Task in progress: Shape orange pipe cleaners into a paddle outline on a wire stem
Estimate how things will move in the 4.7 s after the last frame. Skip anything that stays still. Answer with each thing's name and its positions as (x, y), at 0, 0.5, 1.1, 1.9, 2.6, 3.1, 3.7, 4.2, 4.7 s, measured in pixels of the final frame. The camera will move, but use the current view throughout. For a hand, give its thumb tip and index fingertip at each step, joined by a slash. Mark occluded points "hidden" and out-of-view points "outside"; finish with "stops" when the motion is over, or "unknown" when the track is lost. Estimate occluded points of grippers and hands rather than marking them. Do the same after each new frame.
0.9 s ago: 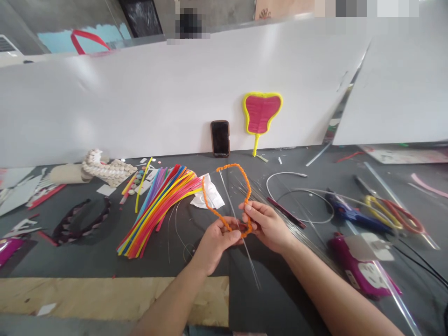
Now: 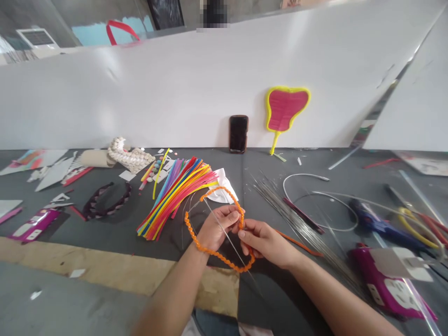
orange pipe cleaner paddle outline on wire stem: (222, 228) (222, 227) (246, 195) (246, 195) (244, 195) (248, 195) (253, 197) (262, 204) (283, 228)
left hand: (240, 212)/(242, 214) (237, 206)/(239, 210) (249, 225)/(236, 216) (252, 225)/(233, 219) (252, 224)/(233, 217) (256, 226)/(237, 220) (248, 214)/(244, 216) (256, 221)/(253, 226) (267, 235)/(266, 240)
right hand: (238, 231)/(236, 237) (239, 230)/(241, 240) (261, 204)/(258, 202) (260, 205)/(258, 209) (268, 202)/(266, 191) (274, 204)/(258, 204) (275, 205)/(259, 204) (273, 198)/(268, 195) (258, 210)/(255, 213)

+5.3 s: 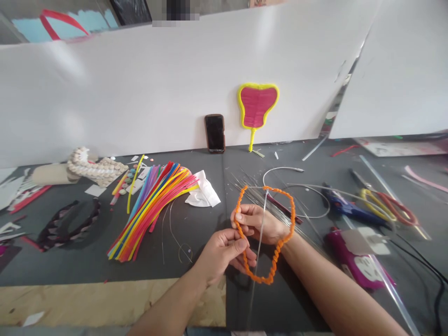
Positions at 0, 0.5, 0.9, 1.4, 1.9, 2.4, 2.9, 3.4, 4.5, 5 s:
orange pipe cleaner paddle outline on wire stem: (262, 230) (262, 234) (260, 240) (253, 230) (229, 202) (227, 195) (226, 205) (240, 220) (235, 217) (226, 205)
left hand: (249, 238)/(247, 246) (244, 232)/(246, 239) (241, 227)/(242, 239) (233, 222)/(235, 230) (217, 214)/(222, 210) (227, 219)/(228, 218) (206, 208)/(210, 209) (217, 216)/(219, 220) (215, 214)/(217, 221) (210, 213)/(213, 208)
right hand: (235, 215)/(235, 221) (237, 211)/(233, 220) (234, 215)/(236, 226) (236, 214)/(229, 211) (245, 200)/(242, 203) (236, 212)/(230, 209) (235, 218)/(227, 221) (226, 231)/(226, 237) (227, 222)/(225, 229) (242, 208)/(240, 208)

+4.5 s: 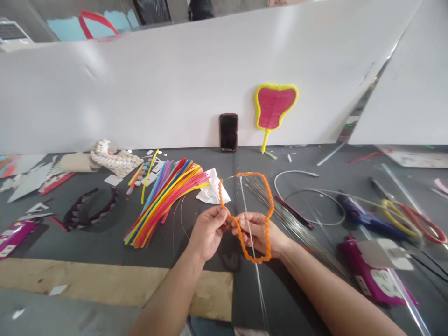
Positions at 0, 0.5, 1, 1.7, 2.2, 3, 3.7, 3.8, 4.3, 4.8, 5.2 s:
orange pipe cleaner paddle outline on wire stem: (247, 215) (239, 203) (234, 201) (230, 204) (229, 204) (227, 205) (229, 205) (229, 205) (231, 206) (229, 204) (236, 204)
left hand: (228, 210)/(229, 217) (223, 209)/(226, 204) (249, 233)/(231, 223) (250, 231)/(232, 223) (249, 230)/(232, 222) (249, 229)/(242, 215) (251, 227)/(244, 215) (252, 227)/(244, 214) (253, 227)/(246, 216) (251, 226)/(243, 215) (253, 230)/(247, 219)
right hand: (239, 219)/(237, 225) (256, 207)/(253, 207) (254, 210)/(250, 210) (255, 208)/(252, 216) (253, 211)/(251, 214) (258, 206)/(252, 193) (253, 216)/(243, 209) (252, 216)/(244, 210) (253, 212)/(247, 211) (256, 208)/(250, 201) (261, 195)/(254, 194)

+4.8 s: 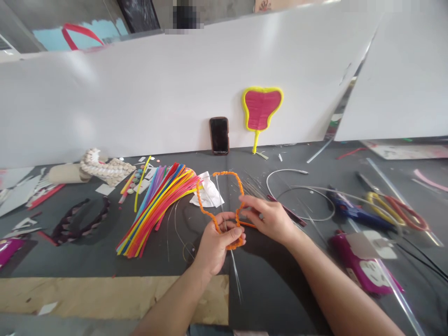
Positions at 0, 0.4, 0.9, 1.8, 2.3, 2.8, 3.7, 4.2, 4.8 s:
orange pipe cleaner paddle outline on wire stem: (221, 207) (228, 207) (226, 210) (226, 212) (235, 151) (258, 109) (256, 111) (257, 105) (257, 107)
left hand: (243, 227)/(235, 217) (245, 231)/(240, 221) (243, 227)/(240, 224) (242, 225)/(240, 223) (239, 180)/(236, 174) (258, 133)/(255, 130) (250, 131)/(247, 131) (253, 132)/(251, 133) (254, 128)/(251, 133)
right hand: (247, 210)/(241, 203) (251, 197)/(245, 195) (247, 200)/(243, 199) (251, 197)/(243, 197) (253, 135)/(250, 140) (270, 102)/(270, 106) (270, 109)/(271, 108) (272, 103)/(272, 102) (271, 106)/(272, 103)

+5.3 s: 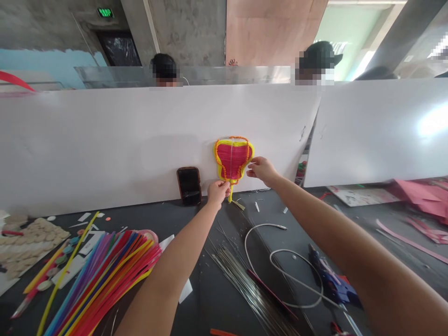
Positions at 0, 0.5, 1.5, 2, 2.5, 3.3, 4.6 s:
orange pipe cleaner paddle outline on wire stem: (232, 160) (232, 162) (232, 163) (234, 163) (232, 163) (206, 218) (202, 328)
right hand: (249, 166)/(249, 161) (245, 160)/(246, 163) (245, 165)/(245, 163) (243, 165)/(246, 162) (244, 165)/(249, 158) (235, 216)/(239, 219) outside

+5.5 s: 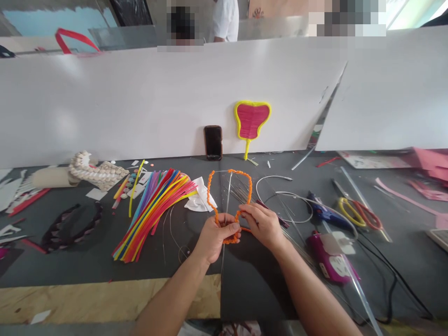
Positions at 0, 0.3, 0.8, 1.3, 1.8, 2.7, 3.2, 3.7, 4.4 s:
left hand: (241, 223)/(236, 225) (239, 221)/(235, 222) (241, 224)/(238, 226) (237, 226)/(235, 230) (240, 225)/(236, 228) (222, 208)/(225, 208) (216, 207)/(217, 209) stops
right hand: (244, 213)/(236, 210) (248, 207)/(249, 196) (241, 214)/(239, 213) (240, 221)/(240, 215) (238, 216)/(237, 216) (245, 206)/(242, 209) (241, 208)/(239, 210) (244, 210)/(243, 210) (248, 204)/(245, 205)

